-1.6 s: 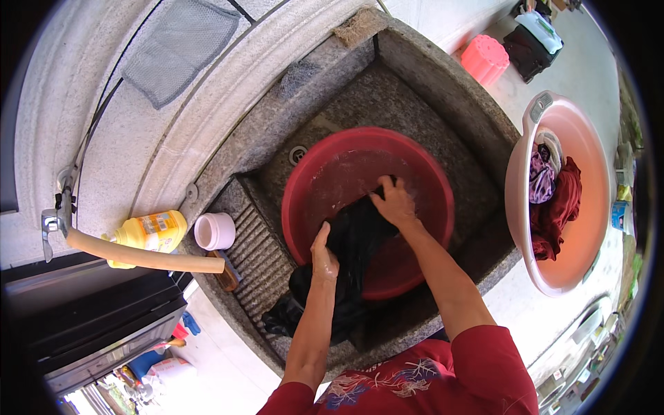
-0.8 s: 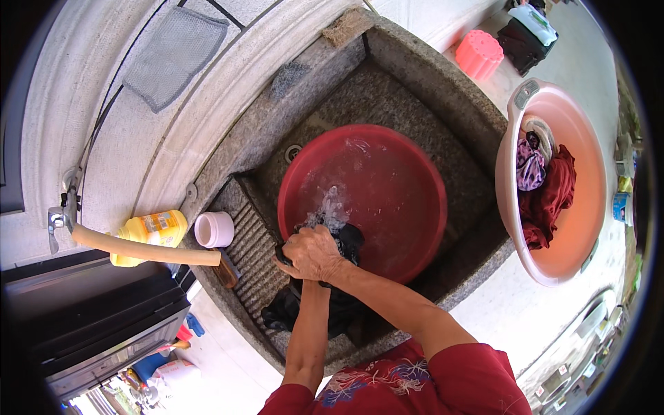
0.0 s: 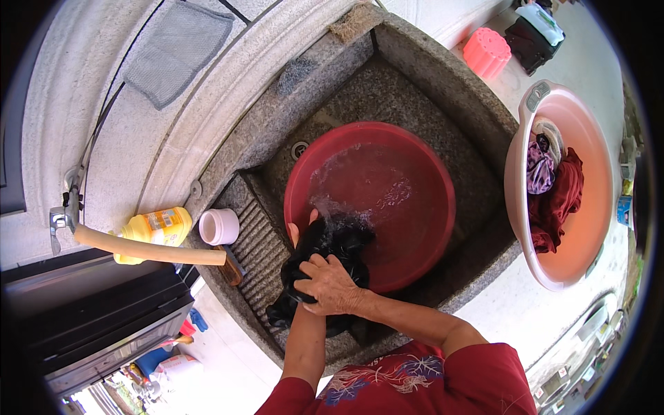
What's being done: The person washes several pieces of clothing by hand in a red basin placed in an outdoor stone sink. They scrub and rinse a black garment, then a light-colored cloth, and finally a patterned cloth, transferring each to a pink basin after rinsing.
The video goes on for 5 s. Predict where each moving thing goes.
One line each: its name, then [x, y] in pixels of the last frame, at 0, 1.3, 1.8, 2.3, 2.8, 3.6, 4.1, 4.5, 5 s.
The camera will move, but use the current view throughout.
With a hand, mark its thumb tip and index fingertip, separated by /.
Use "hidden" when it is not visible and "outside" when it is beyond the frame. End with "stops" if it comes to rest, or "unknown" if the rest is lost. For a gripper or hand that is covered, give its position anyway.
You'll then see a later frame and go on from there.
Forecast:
black garment: [327, 265] [331, 264] [311, 278] [272, 321] [297, 298] [249, 370] [291, 325] [291, 332] [285, 343]
left hand: [287, 231]/[315, 217] [295, 248]/[316, 236] [247, 287]/[264, 264] [254, 345]/[235, 347] [285, 332]/[280, 330] [208, 370]/[216, 370] [284, 353]/[283, 342] [266, 353]/[264, 344] [259, 359]/[255, 346]
right hand: [309, 304]/[302, 288] [305, 295]/[308, 283] [331, 214]/[334, 215] [337, 309]/[320, 291] [318, 323]/[300, 319] [270, 361]/[259, 362] [327, 299]/[320, 296] [308, 354]/[301, 352] [289, 326]/[293, 323]

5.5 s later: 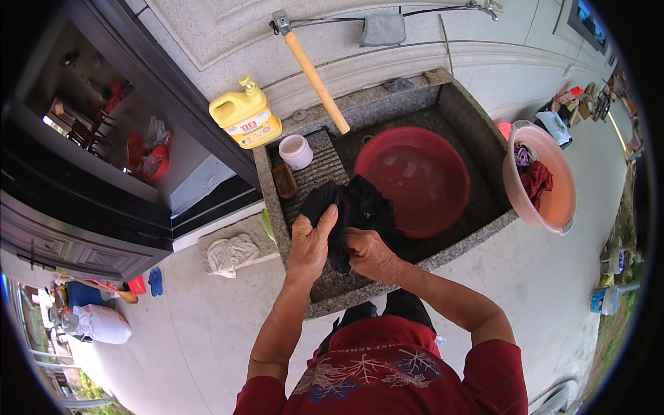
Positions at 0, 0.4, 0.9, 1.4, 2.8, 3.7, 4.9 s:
black garment: [350, 216] [354, 241] [368, 216] [387, 208] [390, 218] [368, 224] [305, 228]
left hand: [332, 208]/[335, 199] [387, 217]/[344, 230] [353, 236]/[342, 229] [386, 287]/[379, 275] [357, 201]/[362, 197] [385, 266]/[379, 254] [209, 224]/[218, 209]
right hand: [346, 259]/[347, 253] [345, 286]/[337, 277] [372, 233]/[369, 219] [392, 195]/[388, 180] [378, 204]/[374, 189] [360, 226]/[357, 220] [385, 224]/[383, 208]

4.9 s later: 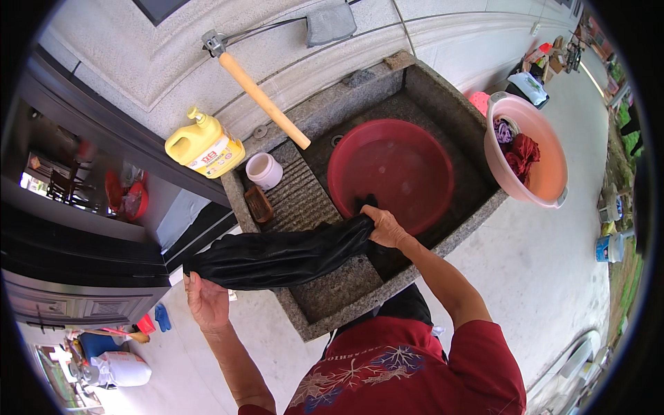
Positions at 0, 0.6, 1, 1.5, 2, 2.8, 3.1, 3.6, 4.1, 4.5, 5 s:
black garment: [282, 257] [371, 202] [387, 209] [393, 222] [377, 212] [418, 15] [407, 182] [399, 217] [415, 118] [438, 59] [390, 183]
left hand: [186, 277]/[191, 261] [369, 226]/[370, 228] [421, 256]/[412, 255] [414, 281]/[404, 280] [338, 262]/[337, 256] [210, 3]/outside [358, 217]/[361, 209] [355, 257]/[355, 252] [286, 138]/[274, 136] [274, 49]/[268, 33] [352, 161]/[342, 163]
right hand: [366, 230]/[360, 215] [391, 177]/[390, 151] [383, 219]/[387, 194] [367, 218]/[367, 212] [412, 175]/[407, 169] unknown

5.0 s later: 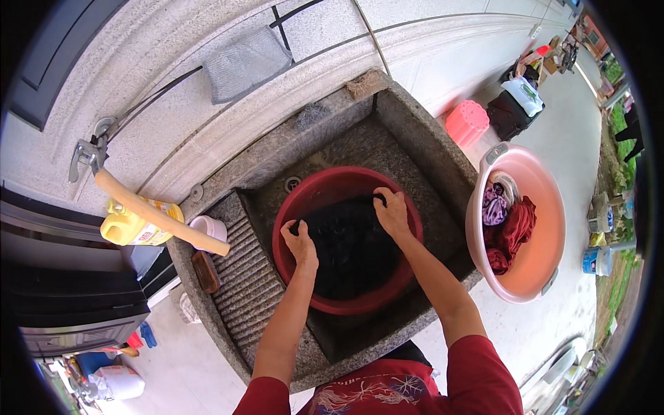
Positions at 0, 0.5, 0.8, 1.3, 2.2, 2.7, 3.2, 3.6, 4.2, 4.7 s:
black garment: [348, 247] [349, 259] [351, 245] [363, 248] [349, 256] [359, 249] [347, 195] [400, 180] [353, 243] [358, 240]
left hand: [303, 221]/[294, 220] [328, 235]/[320, 222] [307, 216]/[314, 213] [312, 219]/[330, 213] [317, 228]/[306, 222] [337, 253]/[319, 239] [345, 258]/[322, 233] [336, 242]/[322, 234] [357, 263]/[340, 237] [357, 260]/[328, 234]
right hand: [373, 202]/[376, 191] [348, 226]/[353, 201] [333, 223]/[335, 210] [305, 234]/[314, 230] [344, 212]/[347, 200] [339, 247]/[340, 230] [279, 219]/[286, 157] unknown

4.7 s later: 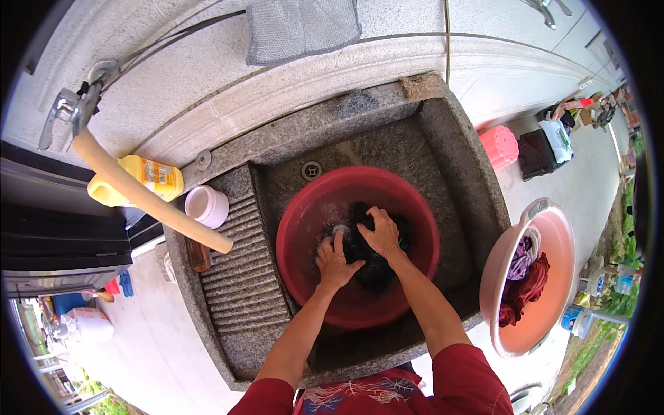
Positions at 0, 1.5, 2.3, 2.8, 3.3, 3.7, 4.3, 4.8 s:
black garment: [368, 247] [349, 264] [345, 355] [377, 281] [352, 306] [353, 286] [264, 323] [263, 321]
left hand: [362, 266]/[338, 232] [344, 301]/[347, 271] [330, 273]/[372, 287] [344, 300]/[370, 295] [361, 339]/[320, 283] [363, 324]/[331, 268] [272, 339]/[258, 302] [288, 338]/[259, 319]
right hand: [359, 226]/[368, 212] [342, 302]/[331, 267] outside [410, 247]/[405, 236] [363, 269]/[352, 255] [341, 276]/[344, 246] [259, 339]/[248, 314] [262, 312]/[266, 310]

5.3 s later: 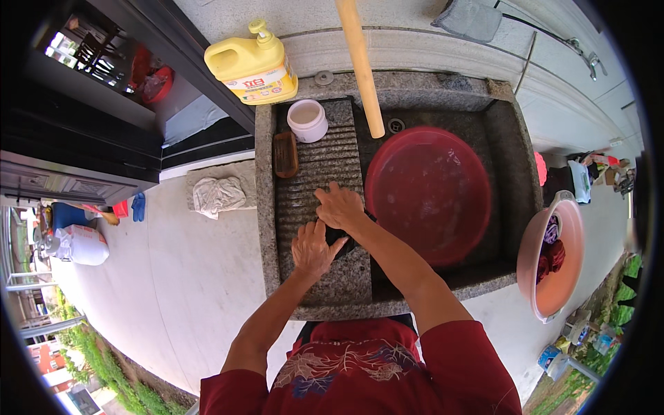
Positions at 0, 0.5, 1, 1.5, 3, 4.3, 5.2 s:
black garment: [339, 234] [340, 256] [330, 232] [330, 230] [329, 232] [320, 225] [320, 225]
red plastic basin: [428, 197] [428, 197] [422, 194] [437, 181] [462, 169] [429, 196] [413, 187]
left hand: [348, 239]/[323, 226] [351, 276]/[333, 226] [339, 239]/[317, 211] [341, 241]/[317, 212] [344, 239]/[321, 210] outside [300, 198]/[285, 178]
right hand: [324, 209]/[326, 203] [343, 243]/[346, 227] [449, 241]/[455, 247] [489, 204]/[491, 208] [509, 195]/[516, 205] [478, 233]/[480, 229] [453, 235]/[474, 226]

